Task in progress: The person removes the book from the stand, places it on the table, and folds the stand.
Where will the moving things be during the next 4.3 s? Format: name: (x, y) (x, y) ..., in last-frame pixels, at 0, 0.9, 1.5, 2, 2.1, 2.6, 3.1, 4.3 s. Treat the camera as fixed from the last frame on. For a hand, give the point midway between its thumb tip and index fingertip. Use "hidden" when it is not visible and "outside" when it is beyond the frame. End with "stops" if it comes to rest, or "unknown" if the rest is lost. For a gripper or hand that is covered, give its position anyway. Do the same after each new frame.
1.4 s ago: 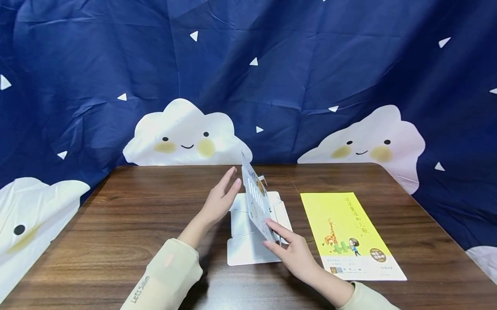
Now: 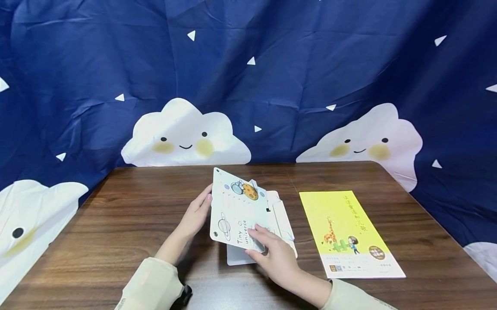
left hand: (219, 188) (211, 201) (210, 204) (208, 206) stops
right hand: (253, 241) (245, 247) (243, 249) (243, 251) (243, 251) (248, 239) (267, 210) (274, 215)

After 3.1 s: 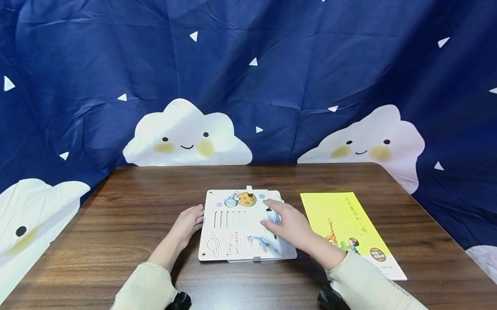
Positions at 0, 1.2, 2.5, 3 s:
left hand: (209, 206) (208, 207) (268, 240) (266, 249)
right hand: (268, 211) (275, 216) (256, 181) (252, 186)

